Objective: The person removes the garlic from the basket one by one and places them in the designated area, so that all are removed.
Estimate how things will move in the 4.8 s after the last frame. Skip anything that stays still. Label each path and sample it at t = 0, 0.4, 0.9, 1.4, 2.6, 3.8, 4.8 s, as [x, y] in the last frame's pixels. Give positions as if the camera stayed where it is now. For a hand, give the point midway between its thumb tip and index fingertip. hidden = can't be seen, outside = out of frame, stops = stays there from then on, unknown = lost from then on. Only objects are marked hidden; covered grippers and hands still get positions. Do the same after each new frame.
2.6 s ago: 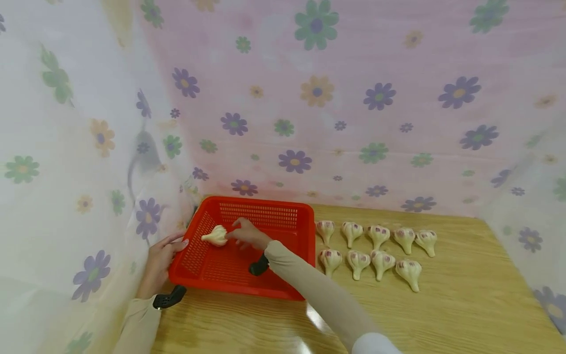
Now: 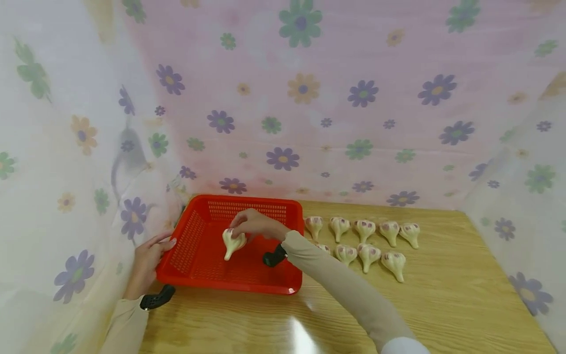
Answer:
white garlic bulb with purple marks: [233, 242] [245, 242] [256, 242] [278, 239] [345, 244] [398, 257] [423, 269]
right hand: [234, 234] [247, 235] [259, 234] [282, 231] [351, 236] [406, 249] [425, 260]

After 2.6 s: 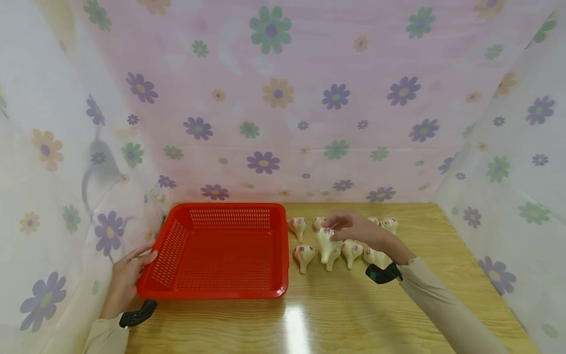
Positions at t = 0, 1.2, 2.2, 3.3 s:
white garlic bulb with purple marks: [327, 242] [377, 251] [402, 260] [399, 258]
right hand: [333, 234] [385, 242] [403, 252] [401, 254]

